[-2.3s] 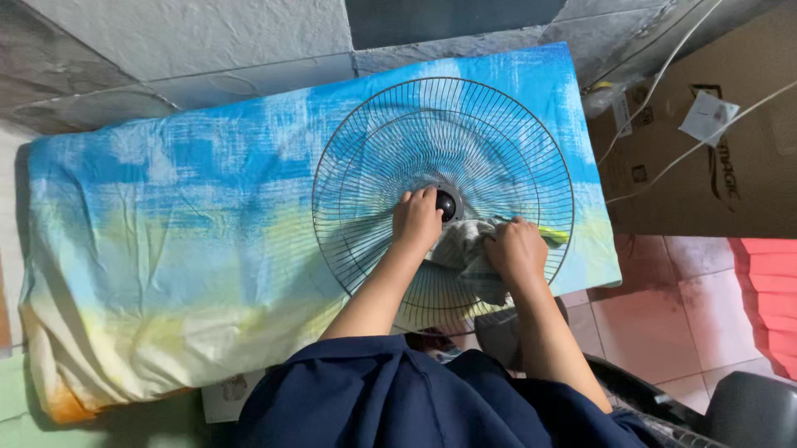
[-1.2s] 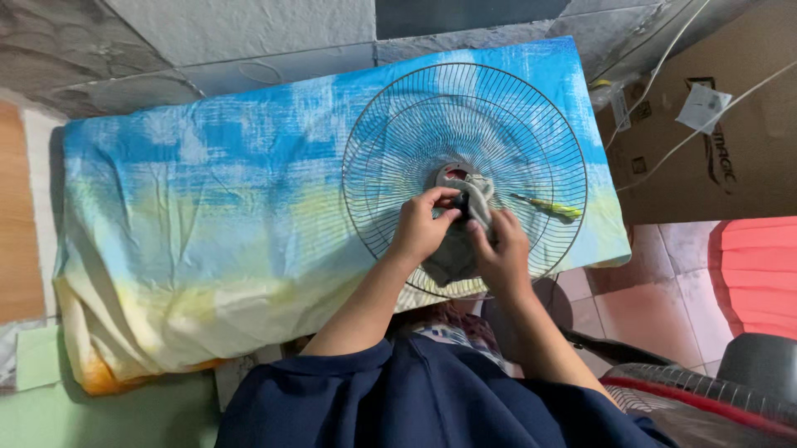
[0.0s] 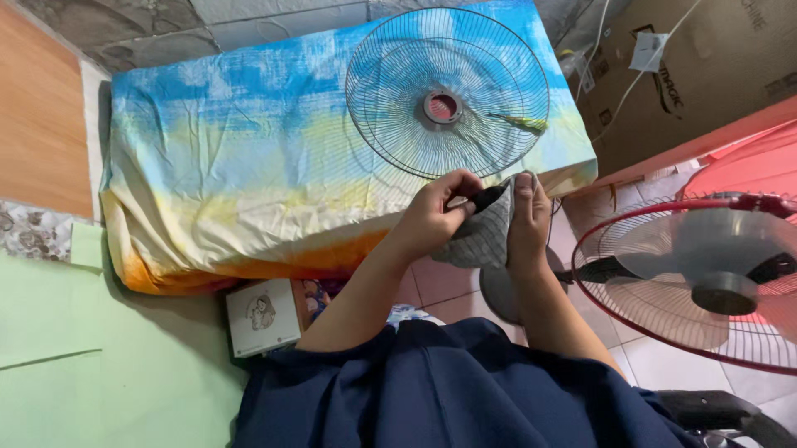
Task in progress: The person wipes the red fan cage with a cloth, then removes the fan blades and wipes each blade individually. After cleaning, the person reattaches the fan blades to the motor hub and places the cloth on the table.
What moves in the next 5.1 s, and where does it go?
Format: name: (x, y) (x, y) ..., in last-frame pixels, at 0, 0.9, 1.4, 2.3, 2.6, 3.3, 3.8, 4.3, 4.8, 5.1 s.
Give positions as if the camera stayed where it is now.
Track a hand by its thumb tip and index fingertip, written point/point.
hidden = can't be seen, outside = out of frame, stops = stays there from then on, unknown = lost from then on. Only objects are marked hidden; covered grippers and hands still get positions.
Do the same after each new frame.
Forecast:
grey cleaning cloth: (483, 234) (517, 268) (461, 304) (460, 335) (449, 333) (462, 344) (462, 346) (445, 345) (414, 394) (455, 333)
round black fan blade cap: (486, 199) (503, 249) (457, 262) (463, 295) (451, 279) (448, 289) (433, 299) (435, 309) (442, 291) (442, 293)
left hand: (472, 210)/(481, 196) (503, 259)/(498, 260) (445, 257)/(451, 265) (458, 298)/(464, 283) (443, 276)/(457, 267) (437, 280)/(455, 275) (421, 286)/(421, 281) (426, 294)/(434, 282) (432, 292)/(444, 260) (439, 298)/(445, 266)
right hand: (526, 177)/(509, 192) (514, 280)/(539, 237) (475, 302)/(493, 262) (498, 264)/(463, 248) (446, 342)/(468, 308) (484, 301)/(504, 286) (479, 298)/(477, 289) (462, 330)/(447, 319) (406, 360)/(408, 348) (473, 306)/(475, 288)

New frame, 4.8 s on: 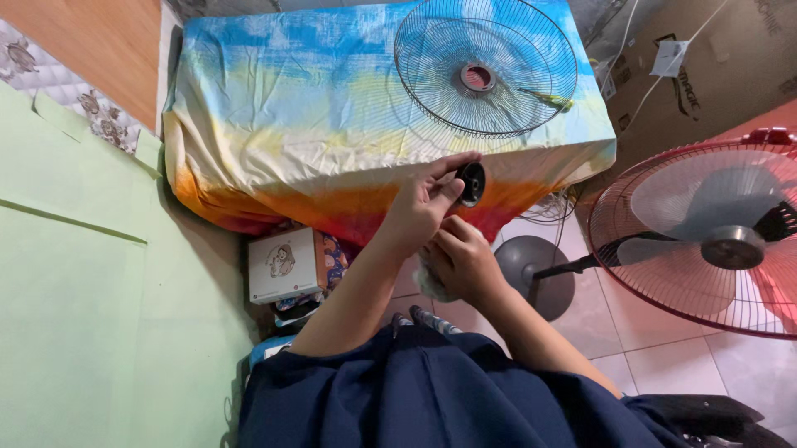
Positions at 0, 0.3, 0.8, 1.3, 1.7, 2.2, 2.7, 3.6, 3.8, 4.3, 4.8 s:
grey cleaning cloth: (431, 276) (474, 223) (469, 237) (492, 236) (464, 194) (476, 199) (495, 230) (564, 232) (568, 213) (608, 264) (601, 231)
round black fan blade cap: (468, 183) (467, 190) (462, 193) (444, 182) (454, 190) (470, 182) (466, 187) (514, 198) (516, 186) (564, 201) (571, 211)
left hand: (460, 181)/(473, 156) (464, 191)/(472, 169) (455, 170)/(473, 179) (438, 166)/(455, 168) (454, 175)/(466, 170) (473, 196)/(476, 161) (466, 181)/(475, 166) (532, 214)/(529, 194) (542, 197)/(535, 182) (590, 206)/(580, 185) (573, 208)/(585, 195)
right hand: (428, 247)/(431, 235) (493, 199)/(497, 181) (489, 209)/(483, 195) (521, 196)/(515, 175) (472, 215)/(470, 176) (477, 206)/(489, 167) (520, 206)/(516, 186) (597, 202)/(612, 195) (587, 245)/(590, 212) (609, 242)/(623, 216) (597, 242)/(609, 219)

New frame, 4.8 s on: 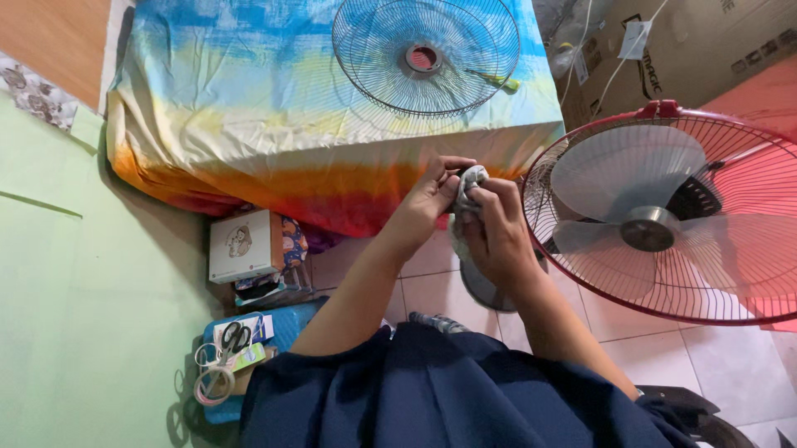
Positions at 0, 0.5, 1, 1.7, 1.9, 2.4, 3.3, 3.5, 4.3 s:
grey cleaning cloth: (468, 202) (479, 205) (473, 208) (402, 192) (385, 199) (348, 224) (358, 236) (333, 208) (312, 242)
round black fan blade cap: (455, 184) (462, 196) (463, 171) (390, 178) (370, 188) (342, 195) (339, 197) (333, 191) (337, 189)
left hand: (454, 181)/(470, 169) (462, 172)/(477, 165) (465, 183)/(470, 146) (375, 155)/(400, 177) (361, 162)/(380, 182) (330, 169)/(354, 180) (327, 190)/(332, 192) (329, 185)/(335, 186) (328, 192)/(332, 187)
right hand: (468, 213)/(473, 189) (488, 201)/(478, 179) (483, 196)/(480, 173) (402, 220)/(388, 212) (397, 214)/(379, 206) (361, 203)/(340, 185) (370, 191)/(382, 185) (348, 204)/(345, 171) (333, 206)/(344, 174)

